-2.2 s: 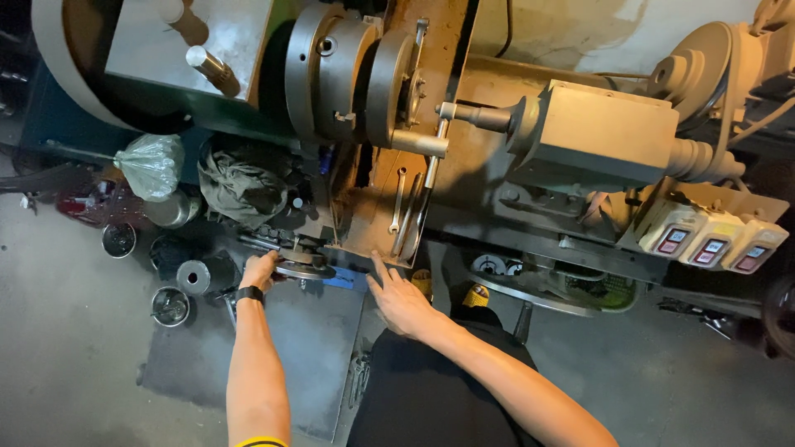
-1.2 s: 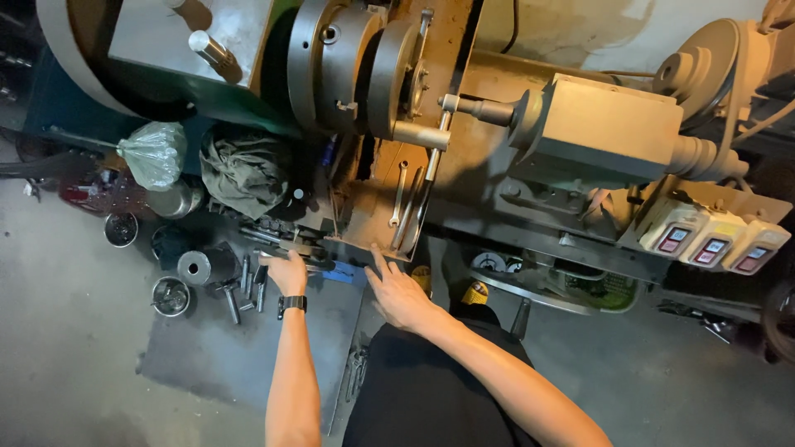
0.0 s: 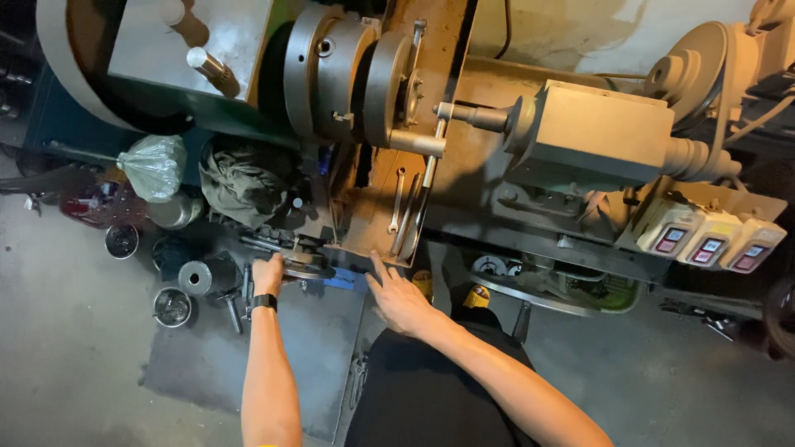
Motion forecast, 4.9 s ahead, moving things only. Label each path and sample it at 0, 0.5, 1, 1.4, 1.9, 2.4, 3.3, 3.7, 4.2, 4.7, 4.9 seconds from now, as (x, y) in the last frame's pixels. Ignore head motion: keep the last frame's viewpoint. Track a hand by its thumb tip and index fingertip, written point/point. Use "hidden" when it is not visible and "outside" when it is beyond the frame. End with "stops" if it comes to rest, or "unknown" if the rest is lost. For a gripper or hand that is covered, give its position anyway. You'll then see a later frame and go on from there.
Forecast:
large metal handwheel with crank handle: (532, 296) (532, 296) (532, 296) (532, 296) (527, 297) (521, 294) (521, 293) (522, 292) (517, 284) stops
left hand: (278, 252)/(277, 260) (276, 255)/(279, 262) (276, 257)/(262, 276) (400, 311)/(395, 307) (514, 305)/(500, 287) (526, 305)/(512, 289) (515, 299)/(513, 285) (491, 290)/(489, 276) (475, 279)/(473, 262) (487, 270)/(456, 250) (480, 274)/(466, 259)
right hand: (378, 311)/(370, 273) (378, 311)/(372, 275) (381, 315)/(375, 276) (555, 297)/(567, 294) (545, 293)/(545, 298) (547, 288)/(543, 291) (560, 292)/(554, 290) (543, 305)/(546, 291) (532, 295)/(548, 286) (524, 294)/(546, 289) (521, 294)/(544, 289)

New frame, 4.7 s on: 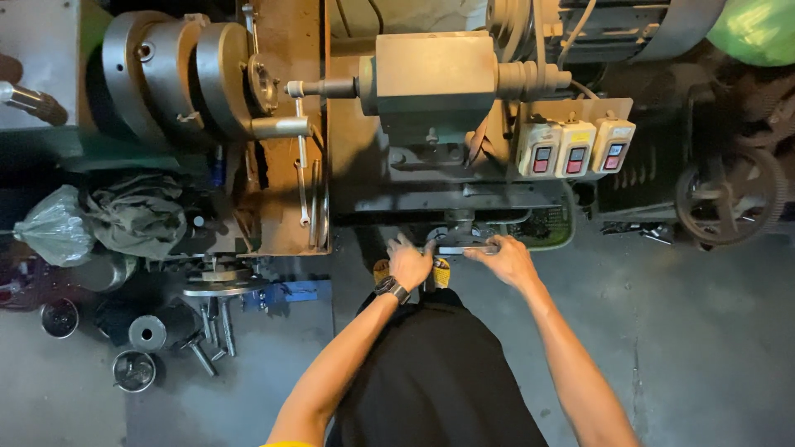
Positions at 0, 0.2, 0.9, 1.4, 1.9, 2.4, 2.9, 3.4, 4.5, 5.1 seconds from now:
small metal handwheel: (220, 288) (220, 288) (220, 288) (220, 288) (242, 289) (252, 288) (258, 285) (218, 301) stops
left hand: (434, 243)/(402, 234) (434, 249)/(419, 239) (431, 240)/(421, 256) (422, 271)/(417, 270) (229, 291)/(224, 300) (248, 277)/(238, 289) (244, 278)/(239, 292) (279, 305)/(266, 308) (459, 263)/(443, 254) (448, 264)/(427, 249)
right hand: (466, 254)/(489, 243) (465, 256)/(489, 244) (454, 255)/(486, 244) (450, 257)/(487, 246) (352, 312)/(343, 281) (329, 317)/(306, 280) (332, 321)/(313, 283) (427, 269)/(428, 252) (506, 242)/(513, 248) (513, 242)/(508, 244)

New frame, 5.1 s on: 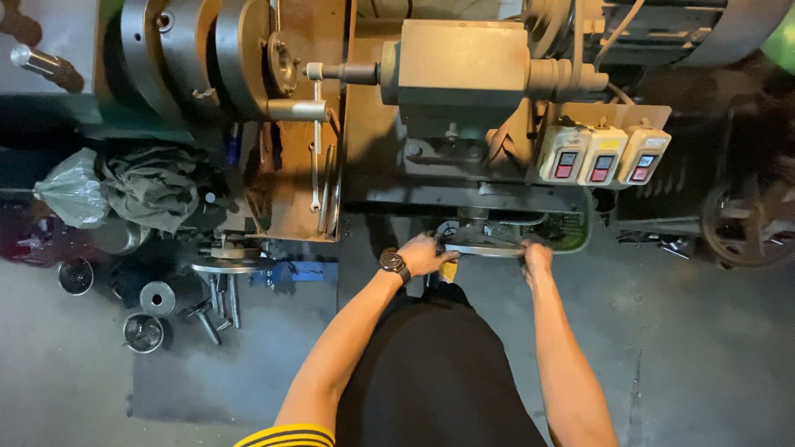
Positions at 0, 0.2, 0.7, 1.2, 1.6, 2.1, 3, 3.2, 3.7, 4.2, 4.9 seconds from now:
small metal handwheel: (229, 264) (229, 264) (229, 264) (229, 264) (229, 264) (229, 264) (229, 264) (229, 264) (229, 264) (229, 264) (259, 255)
large metal handwheel with crank handle: (481, 250) (478, 250) (475, 249) (477, 248) (474, 249) (473, 250) (474, 250) (476, 250) (480, 257) (448, 244) (448, 244)
left hand: (457, 254)/(437, 237) (459, 256)/(440, 239) (466, 254)/(444, 239) (477, 254)/(451, 242) (482, 255)/(458, 242) (490, 260)/(462, 249) (484, 261)/(468, 251) (482, 261)/(470, 247) (470, 268)/(459, 256) (313, 284)/(309, 279) (255, 248)/(241, 258)
right hand: (525, 240)/(520, 241) (524, 240)/(519, 239) (525, 240)/(523, 237) (519, 233)/(524, 244) (509, 240)/(520, 248) (512, 241)/(511, 245) (522, 242)/(515, 242) (524, 242)/(520, 241) (526, 246)/(525, 244) (564, 243)/(567, 246) (323, 283)/(300, 255)

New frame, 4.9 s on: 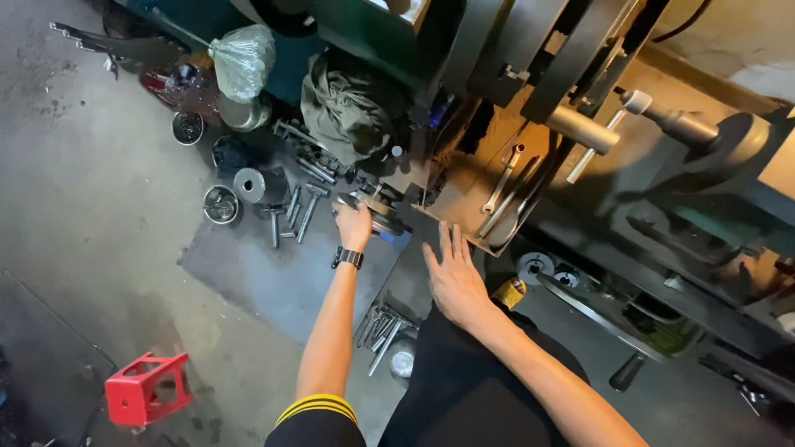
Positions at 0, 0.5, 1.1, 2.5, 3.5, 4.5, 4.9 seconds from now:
small metal handwheel: (370, 215) (370, 215) (406, 249) stops
large metal handwheel with crank handle: (599, 317) (599, 317) (599, 317) (573, 315) (572, 320) (568, 320) (566, 318)
left hand: (360, 202)/(340, 203) (357, 202)/(340, 206) (437, 286)/(429, 268) (555, 297)/(545, 305) (544, 291)/(536, 304) (523, 278)/(525, 290) (519, 276)/(520, 285)
right hand: (435, 282)/(426, 245) (432, 289)/(427, 246) (587, 319)/(591, 307) (571, 329)/(593, 324) (558, 321)/(581, 320) (591, 340)/(600, 332) (582, 339)/(595, 331)

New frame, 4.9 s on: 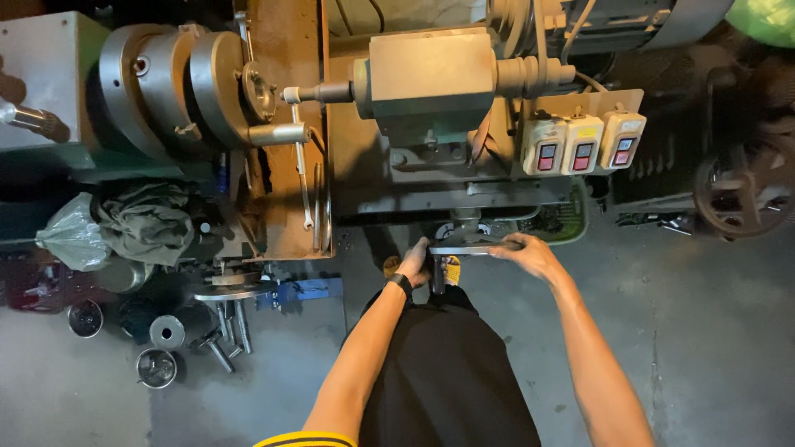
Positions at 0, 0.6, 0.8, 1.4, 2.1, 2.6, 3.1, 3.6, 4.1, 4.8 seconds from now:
small metal handwheel: (231, 292) (231, 292) (231, 292) (231, 292) (231, 292) (246, 290) (266, 282) (232, 299) (227, 304) (227, 304)
large metal handwheel with crank handle: (467, 248) (467, 249) (467, 249) (470, 250) (477, 250) (408, 256) (408, 256) (408, 256) (453, 253) (473, 253)
left hand: (428, 238)/(436, 245) (423, 237)/(432, 247) (421, 237)/(429, 245) (419, 239)/(424, 252) (369, 290)/(369, 287) (238, 284)/(239, 293) (264, 276)/(256, 285) (232, 288)/(212, 307) (453, 266)/(443, 258) (446, 265)/(437, 250)
right hand: (491, 255)/(507, 240) (480, 256)/(503, 242) (476, 258)/(501, 245) (469, 255)/(497, 244) (463, 257)/(497, 243) (357, 302)/(354, 271) (322, 348)/(314, 320) (379, 299)/(379, 279) unknown

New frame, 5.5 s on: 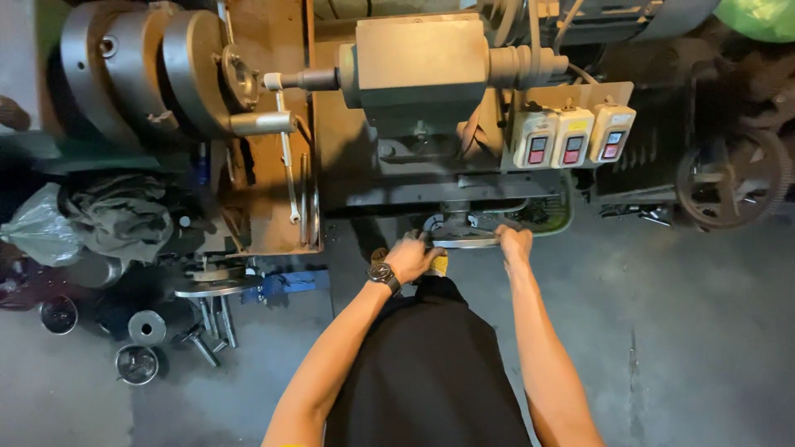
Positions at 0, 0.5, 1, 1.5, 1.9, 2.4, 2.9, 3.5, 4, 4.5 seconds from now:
left hand: (441, 247)/(425, 235) (449, 252)/(426, 238) (457, 251)/(431, 247) (463, 249)/(435, 243) (469, 250)/(441, 255) (473, 249)/(446, 246) (479, 252)/(454, 250) (487, 260)/(460, 254) (450, 262)/(429, 244) (441, 264)/(425, 249)
right hand: (500, 229)/(500, 231) (502, 228)/(501, 231) (507, 229)/(506, 229) (511, 225)/(511, 224) (496, 224)/(504, 230) (482, 230)/(489, 233) (488, 231)/(489, 237) (495, 235)/(495, 241) (503, 237)/(503, 241) (505, 236)/(502, 237)

